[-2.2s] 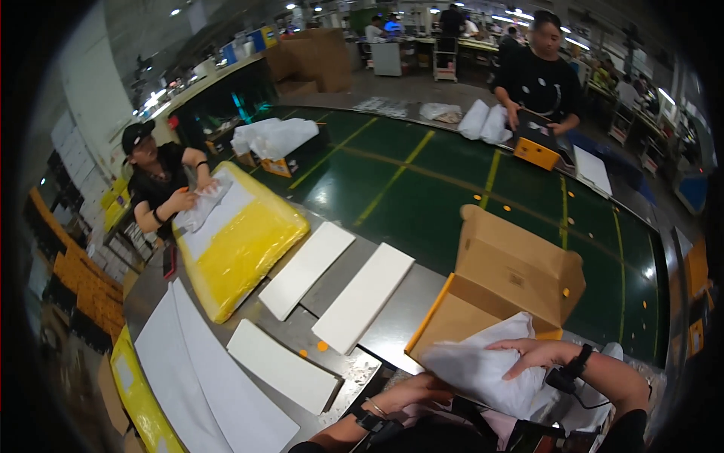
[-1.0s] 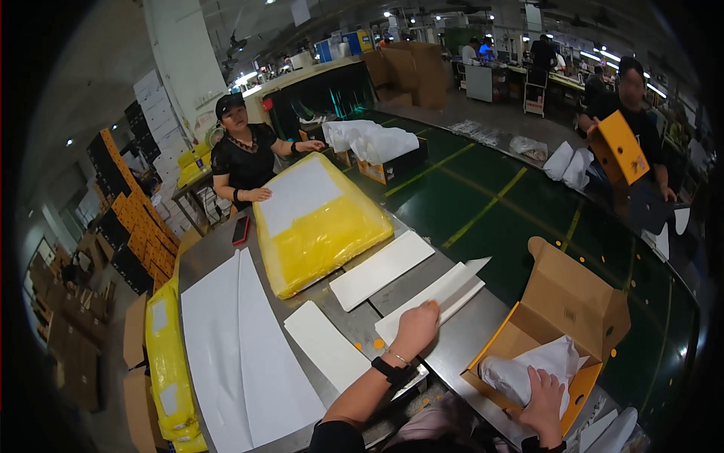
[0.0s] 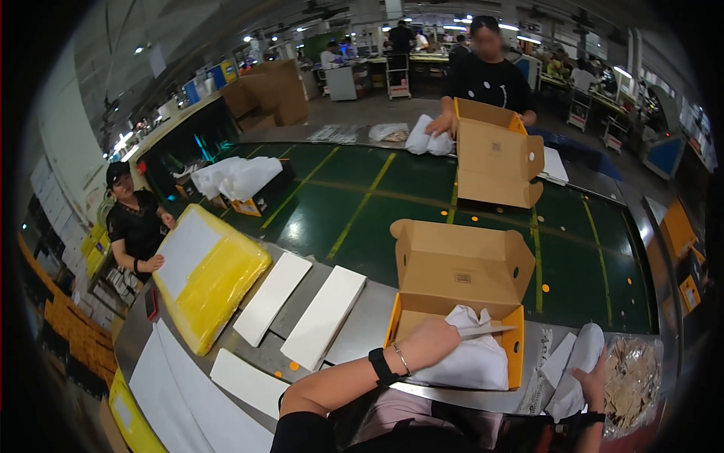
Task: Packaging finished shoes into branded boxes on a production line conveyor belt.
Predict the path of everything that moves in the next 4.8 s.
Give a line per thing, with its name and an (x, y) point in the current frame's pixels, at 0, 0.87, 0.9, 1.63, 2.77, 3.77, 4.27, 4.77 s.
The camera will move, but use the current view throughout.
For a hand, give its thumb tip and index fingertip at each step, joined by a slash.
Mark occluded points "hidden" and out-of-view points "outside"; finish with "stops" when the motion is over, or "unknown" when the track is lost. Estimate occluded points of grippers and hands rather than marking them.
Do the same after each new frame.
black and orange shoebox: (458, 311) (458, 311) (458, 311) (458, 311) (458, 311) (482, 297) (477, 329) (477, 334)
shoe wrapped in white tissue: (577, 371) (488, 273) (489, 279) (481, 333) (456, 320) (456, 320) hidden hidden
white cardboard divider strip: (469, 333) (458, 341) (452, 342) (464, 348) (464, 348) (464, 348) hidden hidden
left hand: (443, 345)/(440, 345) (447, 317)/(447, 238) (442, 321)/(450, 247) (420, 343)/(450, 322) (410, 342)/(410, 309) (404, 324)/(384, 289) (409, 325)/(408, 312) (416, 331)/(408, 315)
right hand: (576, 376)/(603, 346) (469, 340)/(479, 301) (460, 349)/(469, 313) (539, 384)/(542, 365) (611, 341)/(615, 326) (558, 259)/(540, 257) (543, 333)/(564, 306) (540, 339)/(551, 310)

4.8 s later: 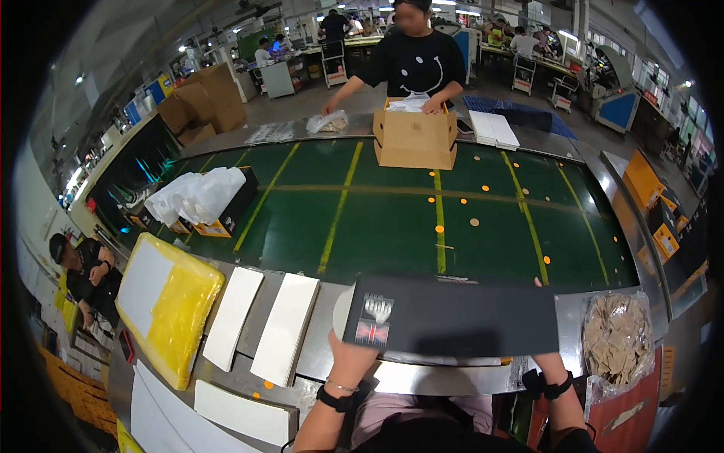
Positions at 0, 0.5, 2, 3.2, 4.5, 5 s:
black and orange shoebox: (452, 320) (443, 338) (451, 300) (435, 308) hidden hidden
left hand: (387, 329)/(376, 314) (321, 310)/(329, 294) (361, 297)/(361, 280) (376, 327)/(379, 307) (201, 238)/(209, 242) (203, 225)/(219, 225)
right hand: (520, 315)/(527, 284) (559, 308)/(558, 283) (538, 283)/(530, 264) (467, 336)/(446, 282) (423, 381)/(420, 327) (414, 381)/(427, 334)

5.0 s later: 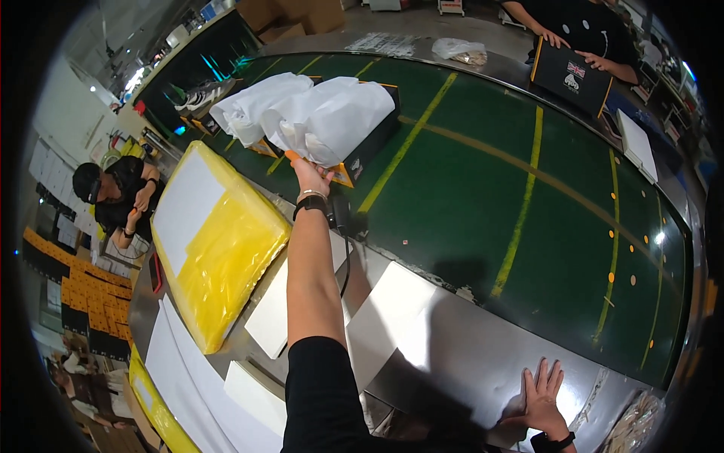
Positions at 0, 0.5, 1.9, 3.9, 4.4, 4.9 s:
black and orange shoebox: (356, 147) (414, 192) (525, 387) (555, 379) (567, 356) (591, 227)
shoe wrapped in white tissue: (311, 117) (379, 148) (521, 359) outside stops
shoe wrapped in white tissue: (348, 120) (440, 150) (557, 367) (607, 427) stops
left hand: (289, 149)/(310, 149) (397, 182)/(418, 175) (518, 349)/(518, 317) (589, 363)/(602, 363) (497, 318)/(483, 305) (530, 271)/(532, 252)
right hand: (500, 425)/(529, 375) (498, 419)/(526, 364) (588, 391)/(583, 363) (622, 413)/(638, 364) (647, 424)/(662, 397) (638, 375)/(655, 352)

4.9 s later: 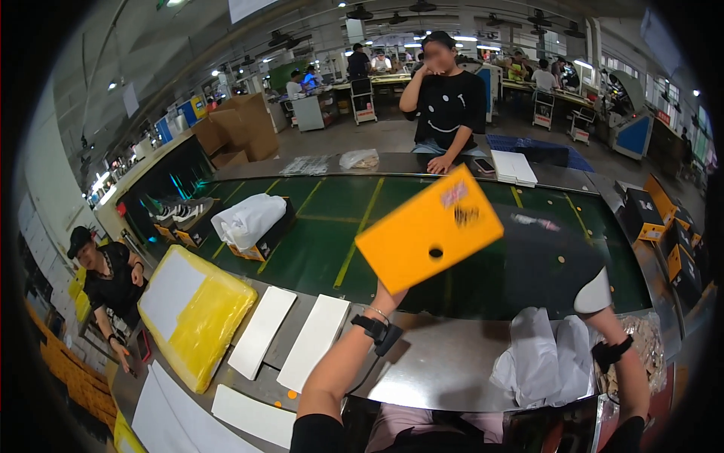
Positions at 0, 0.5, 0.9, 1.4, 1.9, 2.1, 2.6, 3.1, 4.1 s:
black and orange shoebox: (458, 236) (482, 240) (444, 322) (456, 316) stops
shoe wrapped in white tissue: (529, 357) (529, 357) (529, 357) (520, 357) (463, 315) (431, 372) (445, 348) (467, 341) (464, 367)
white cardboard divider strip: (313, 343) (313, 343) (313, 343) (313, 343) (313, 343) (313, 343) (313, 343) (319, 342) (468, 330)
left hand: (412, 271)/(409, 259) (446, 305)/(451, 299) (433, 391)/(440, 395) (430, 385)/(440, 397) (425, 391)/(433, 401) (438, 401)/(438, 410) (375, 382)/(371, 374) (309, 357)/(303, 360) (432, 338)/(422, 337)
right hand: (575, 306)/(575, 281) (560, 266)/(560, 249) (524, 332)/(531, 298) (543, 359)/(554, 324) (526, 325)/(517, 273) (475, 373)/(454, 346) (468, 415)/(461, 377) (479, 384)/(471, 352) (524, 359)/(538, 325)

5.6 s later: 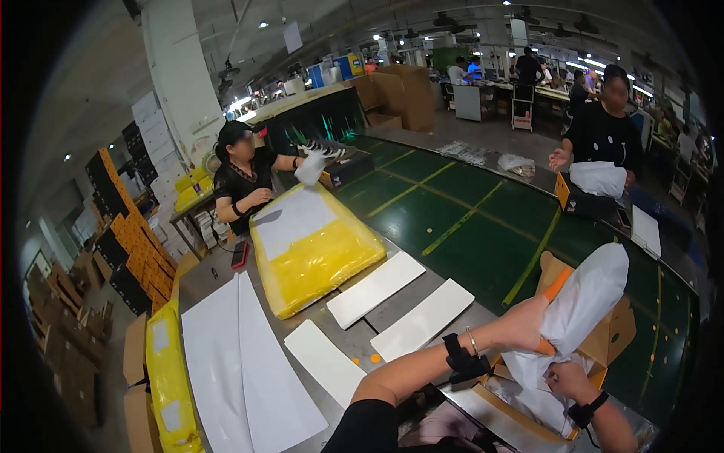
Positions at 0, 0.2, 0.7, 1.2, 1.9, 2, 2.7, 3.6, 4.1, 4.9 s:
shoe wrapped in white tissue: (579, 306) (569, 307) (561, 295) (540, 353) (538, 360) (539, 361) (529, 356) stops
white cardboard divider strip: hidden hidden hidden (495, 382) (519, 382) (520, 382) (543, 380) stops
left hand: (551, 350)/(563, 266) (541, 353)/(552, 269) (533, 344)/(536, 261) (509, 366)/(552, 348) (519, 384)/(529, 373) (516, 387)/(524, 377) (492, 376)/(499, 372) (516, 375)/(528, 363) (520, 371)/(533, 351) (494, 367)/(495, 330)
right hand: (547, 382)/(546, 376) (538, 390)/(540, 379) (546, 377)/(538, 371) (506, 392)/(509, 387) (547, 394)/(551, 393) (548, 395)/(551, 394) (531, 418)/(550, 403) unknown

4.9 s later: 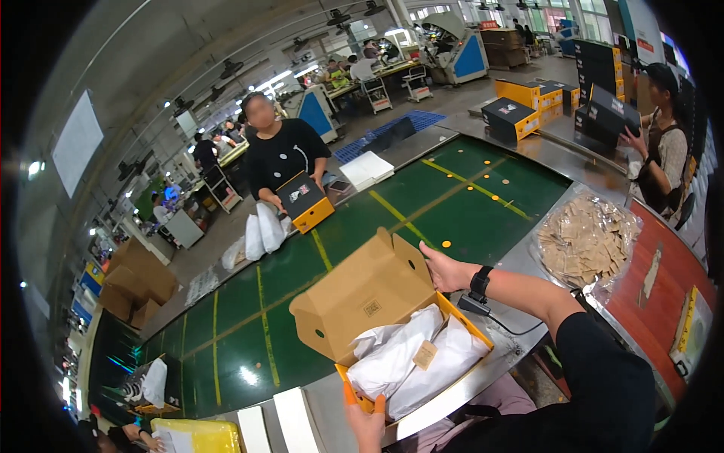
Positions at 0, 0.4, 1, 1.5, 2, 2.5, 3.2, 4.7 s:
black and orange shoebox: (394, 328) (392, 347) (416, 361) (416, 363) (400, 351) (388, 339) (373, 352) (588, 137)
left hand: (380, 398)/(343, 384) (340, 392)/(315, 384) (377, 393)/(365, 374) (358, 414)/(356, 403) (357, 392)/(339, 377) (334, 357)/(331, 356) (345, 370)/(322, 355) (389, 401)/(379, 390)
right hand: (419, 245)/(401, 262) (433, 311)/(433, 260) (482, 303)/(470, 281) (461, 349)/(456, 321) (487, 265)/(455, 261) (450, 248)/(437, 241) (458, 262)/(454, 277) (534, 322)/(498, 287)

